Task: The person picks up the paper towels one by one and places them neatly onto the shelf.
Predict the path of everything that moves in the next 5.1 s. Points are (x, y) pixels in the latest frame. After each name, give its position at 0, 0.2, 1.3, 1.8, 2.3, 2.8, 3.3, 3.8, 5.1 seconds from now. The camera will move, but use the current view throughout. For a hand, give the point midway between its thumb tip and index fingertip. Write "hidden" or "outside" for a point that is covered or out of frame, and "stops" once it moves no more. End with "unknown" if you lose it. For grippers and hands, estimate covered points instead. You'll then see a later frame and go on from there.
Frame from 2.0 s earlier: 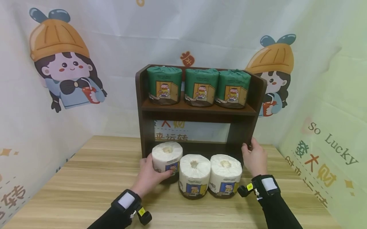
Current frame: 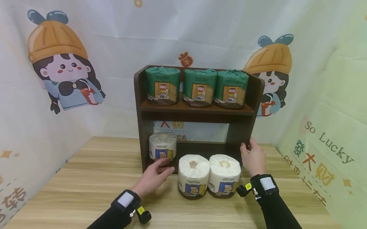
white wrapped paper roll: (193, 176) (193, 176) (193, 176) (193, 177) (192, 174) (191, 167) (193, 165) (191, 160) (192, 148)
left hand: (169, 159) (176, 156) (187, 170) (186, 170) (186, 167) (185, 161) (184, 158) (182, 156) (186, 160)

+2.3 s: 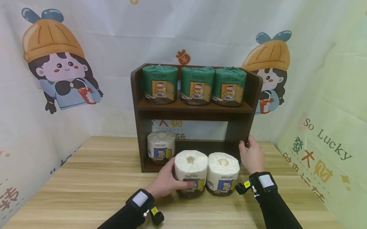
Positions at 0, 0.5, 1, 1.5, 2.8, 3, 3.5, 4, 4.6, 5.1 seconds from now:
white wrapped paper roll: (191, 172) (190, 166) (191, 163) (190, 159) (191, 147) stops
left hand: (184, 166) (183, 160) (182, 157) (180, 154) (185, 159) (185, 159) (199, 159) (211, 166) stops

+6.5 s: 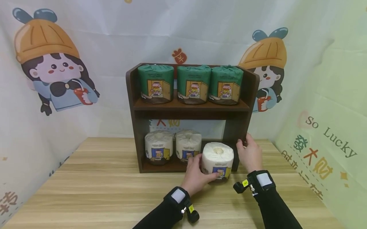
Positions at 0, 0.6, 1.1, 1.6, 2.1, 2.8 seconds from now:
white wrapped paper roll: (217, 162) (217, 160) (218, 158) (219, 155) (217, 150) (217, 146)
left hand: (205, 159) (204, 164) (208, 166) (212, 166) (210, 162) (213, 161)

